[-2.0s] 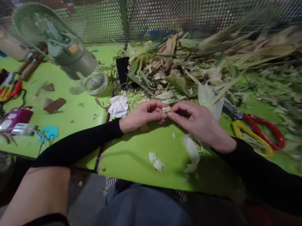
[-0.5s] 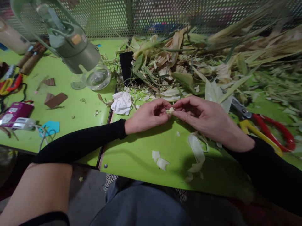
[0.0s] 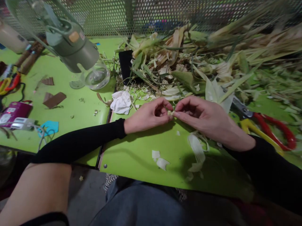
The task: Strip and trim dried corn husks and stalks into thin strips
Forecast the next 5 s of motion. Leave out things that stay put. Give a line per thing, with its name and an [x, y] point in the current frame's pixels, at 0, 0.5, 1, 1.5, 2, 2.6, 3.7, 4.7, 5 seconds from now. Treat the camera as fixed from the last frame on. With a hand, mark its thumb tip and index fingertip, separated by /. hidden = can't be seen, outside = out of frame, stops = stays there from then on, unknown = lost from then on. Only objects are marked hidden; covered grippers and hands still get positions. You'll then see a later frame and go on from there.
small pale knotted corn husk strip: [171, 114] [169, 114] [171, 111] [172, 111] [172, 113] [176, 112] [175, 104] [173, 108] [179, 114]
left hand: [174, 119]/[171, 112] [174, 117]/[169, 114] [174, 108]/[170, 108] [171, 106]/[168, 108] [179, 109]/[168, 108] [178, 109]/[170, 109] [178, 111]/[171, 98] [178, 114]/[174, 105] [183, 119]/[174, 113]
right hand: [172, 113]/[175, 112] [168, 114]/[174, 109] [171, 109]/[178, 106] [170, 108]/[173, 106] [171, 108]/[176, 112] [180, 97]/[176, 107] [174, 109]/[181, 117] [173, 106]/[178, 112] [175, 105]/[182, 113]

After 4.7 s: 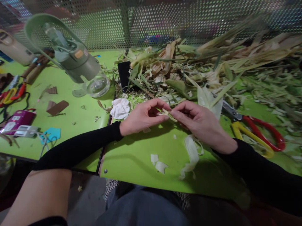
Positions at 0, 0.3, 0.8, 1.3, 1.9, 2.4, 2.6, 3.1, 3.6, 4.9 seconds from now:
small pale knotted corn husk strip: [168, 114] [173, 119] [171, 111] [169, 112] [166, 114] [166, 114] [166, 115] [168, 117] [168, 111] [169, 114]
left hand: [173, 118]/[169, 110] [177, 123]/[169, 118] [170, 111]/[165, 104] [172, 110]/[163, 108] [168, 119]/[168, 111] [172, 118]/[167, 112] [175, 120]/[166, 114] [179, 123]/[168, 119] [172, 111]/[166, 112] [170, 115]/[167, 113]
right hand: [167, 111]/[173, 117] [169, 110]/[176, 117] [169, 108]/[174, 109] [165, 112]/[171, 114] [166, 113]/[170, 116] [168, 113]/[171, 117] [170, 113]/[171, 116] [170, 112]/[174, 115] [166, 115]/[169, 121] [166, 111]/[170, 113]

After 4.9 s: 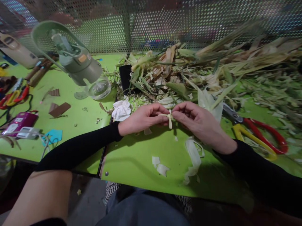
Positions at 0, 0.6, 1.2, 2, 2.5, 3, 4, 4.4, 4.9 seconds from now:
small pale knotted corn husk strip: [170, 117] [166, 123] [173, 127] [173, 120] [169, 115] [172, 115] [169, 118] [171, 112] [166, 110]
left hand: [171, 118]/[168, 115] [172, 126]/[172, 125] [178, 129]/[173, 128] [169, 114]/[172, 118] [170, 115]/[164, 119] [176, 116]/[164, 122] [172, 125]/[169, 120] [171, 117]/[169, 116] [175, 112]/[161, 110]
right hand: [167, 113]/[170, 116] [169, 119]/[173, 124] [173, 117]/[179, 126] [174, 111]/[180, 125] [166, 115]/[171, 121] [166, 118]/[172, 124] [167, 121]/[176, 130] [171, 119]/[181, 128] [189, 95]/[186, 109]

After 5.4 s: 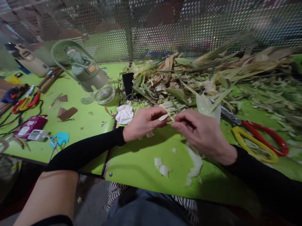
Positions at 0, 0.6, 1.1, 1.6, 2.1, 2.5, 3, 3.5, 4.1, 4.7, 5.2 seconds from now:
small pale knotted corn husk strip: [168, 116] [172, 123] [170, 115] [174, 118] [170, 119] [174, 123] [170, 128] [171, 124] [170, 126] [167, 118] [168, 114]
left hand: [175, 118]/[166, 122] [171, 125]/[170, 129] [176, 119]/[171, 121] [177, 129]/[169, 120] [173, 123]/[166, 130] [179, 126]/[170, 135] [170, 129]/[162, 135] [178, 130]/[166, 134] [168, 131]/[170, 128] [174, 122]/[170, 120] [165, 111]/[170, 112]
right hand: [170, 119]/[177, 125] [171, 132]/[183, 143] [173, 117]/[172, 121] [176, 112]/[179, 122] [168, 125]/[165, 120] [171, 127]/[171, 127] [172, 129]/[172, 131] [173, 123]/[171, 125] [171, 126]/[182, 123] [164, 126]/[174, 134] [170, 116]/[180, 126]

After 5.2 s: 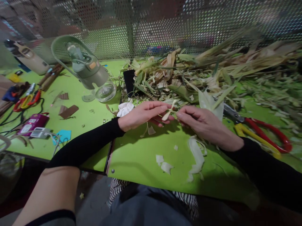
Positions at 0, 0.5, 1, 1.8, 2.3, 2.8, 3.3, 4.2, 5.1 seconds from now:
small pale knotted corn husk strip: [170, 111] [175, 126] [180, 118] [176, 115] [178, 117] [175, 114] [176, 110] [184, 111] [168, 89]
left hand: [168, 108]/[172, 109] [184, 126]/[167, 130] [182, 118]/[174, 122] [178, 113]/[171, 124] [180, 122]/[169, 130] [175, 116]/[168, 119] [174, 110]/[171, 114] [185, 114]/[180, 111] [174, 91]/[175, 94]
right hand: [172, 113]/[183, 123] [170, 120]/[182, 129] [181, 112]/[187, 125] [176, 109]/[177, 113] [182, 107]/[188, 115] [179, 104]/[187, 114] unknown

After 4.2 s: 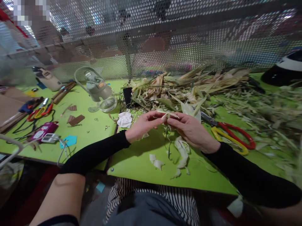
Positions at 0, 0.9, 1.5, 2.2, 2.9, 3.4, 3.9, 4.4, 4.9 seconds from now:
small pale knotted corn husk strip: [168, 116] [156, 101] [161, 99] [151, 67] [163, 80] [162, 84] [168, 91] [173, 97] [161, 116]
left hand: [168, 118]/[166, 117] [160, 102]/[161, 104] [162, 101]/[165, 101] [151, 68]/[146, 69] [165, 82]/[158, 80] [161, 78]/[160, 82] [173, 84]/[165, 91] [175, 101]/[171, 99] [163, 116]/[163, 117]
right hand: [165, 119]/[162, 118] [163, 125]/[166, 128] [164, 121]/[161, 123] [171, 111]/[173, 115] [156, 88]/[152, 91] [163, 98]/[163, 108] [164, 103]/[164, 100] [174, 96]/[174, 89] [204, 94]/[203, 94]

